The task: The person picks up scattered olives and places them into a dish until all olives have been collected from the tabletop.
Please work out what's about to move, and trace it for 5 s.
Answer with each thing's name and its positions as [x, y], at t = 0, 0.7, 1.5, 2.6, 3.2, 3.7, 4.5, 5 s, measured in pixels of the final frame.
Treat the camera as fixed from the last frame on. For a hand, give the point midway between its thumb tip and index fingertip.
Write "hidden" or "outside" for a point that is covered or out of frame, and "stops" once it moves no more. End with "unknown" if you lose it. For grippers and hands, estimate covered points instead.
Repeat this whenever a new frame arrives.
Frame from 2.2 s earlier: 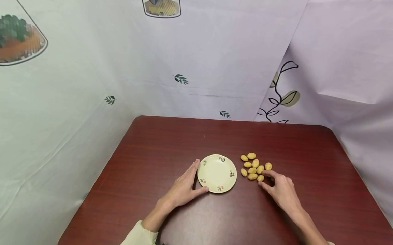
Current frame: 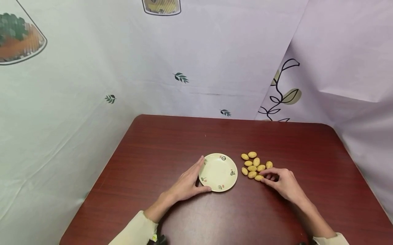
yellow olive: [259, 178] [260, 179] [259, 157] [226, 162] [215, 166] [211, 170] stops
left hand: [205, 175] [208, 172] [210, 168] [210, 168] unknown
right hand: [260, 180] [260, 181] [259, 159] [225, 164] [213, 168] [209, 172] [208, 175] [211, 169]

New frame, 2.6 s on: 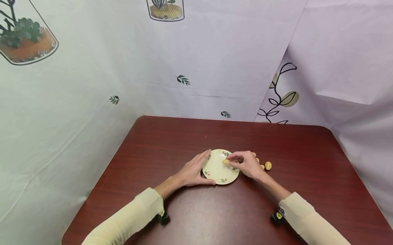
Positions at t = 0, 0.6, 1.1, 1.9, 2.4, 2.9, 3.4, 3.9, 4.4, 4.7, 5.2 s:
yellow olive: [226, 161] [215, 165] [212, 169] stops
right hand: [225, 163] [213, 167] [210, 171] [208, 173] [211, 168] [226, 156] [251, 148] [269, 155] [270, 160] [270, 162] [267, 164]

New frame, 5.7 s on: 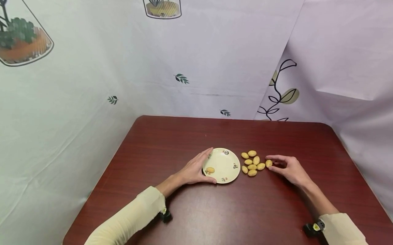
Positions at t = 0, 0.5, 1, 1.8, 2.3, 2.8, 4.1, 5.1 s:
yellow olive: [269, 164] [269, 164] [269, 164] [269, 162] [260, 162] [255, 162] [227, 165] [216, 172]
right hand: [267, 164] [268, 164] [268, 166] [269, 163] [260, 163] [255, 163] [225, 167] [213, 175]

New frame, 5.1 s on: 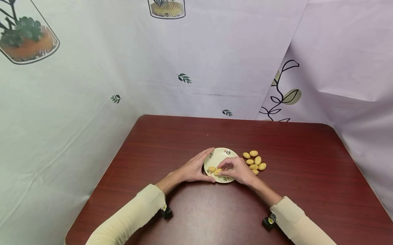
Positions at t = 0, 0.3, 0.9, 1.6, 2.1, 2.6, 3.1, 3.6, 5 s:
right hand: [215, 174] [215, 175] [215, 175] [217, 176] [218, 175] [226, 164] [245, 146] [256, 144] [258, 158]

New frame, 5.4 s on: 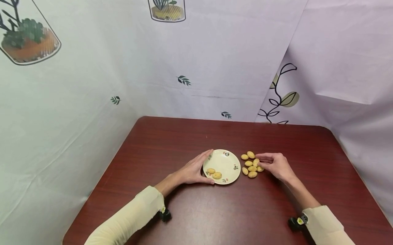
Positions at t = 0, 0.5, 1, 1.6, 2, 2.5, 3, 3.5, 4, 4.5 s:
yellow olive: [256, 163] [256, 163] [257, 163] [259, 159] [255, 155] [244, 157] [232, 161] [222, 165] [218, 166] [216, 167]
right hand: [256, 162] [254, 163] [256, 163] [258, 160] [254, 156] [243, 158] [231, 162] [220, 166] [215, 168] [214, 168]

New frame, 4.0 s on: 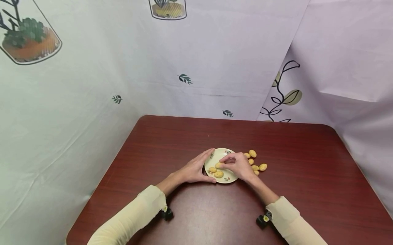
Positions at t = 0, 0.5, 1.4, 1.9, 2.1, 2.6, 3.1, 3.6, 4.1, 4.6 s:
right hand: [217, 167] [215, 167] [215, 168] [215, 168] [215, 166] [219, 161] [231, 153] [250, 149] [261, 153] [264, 160]

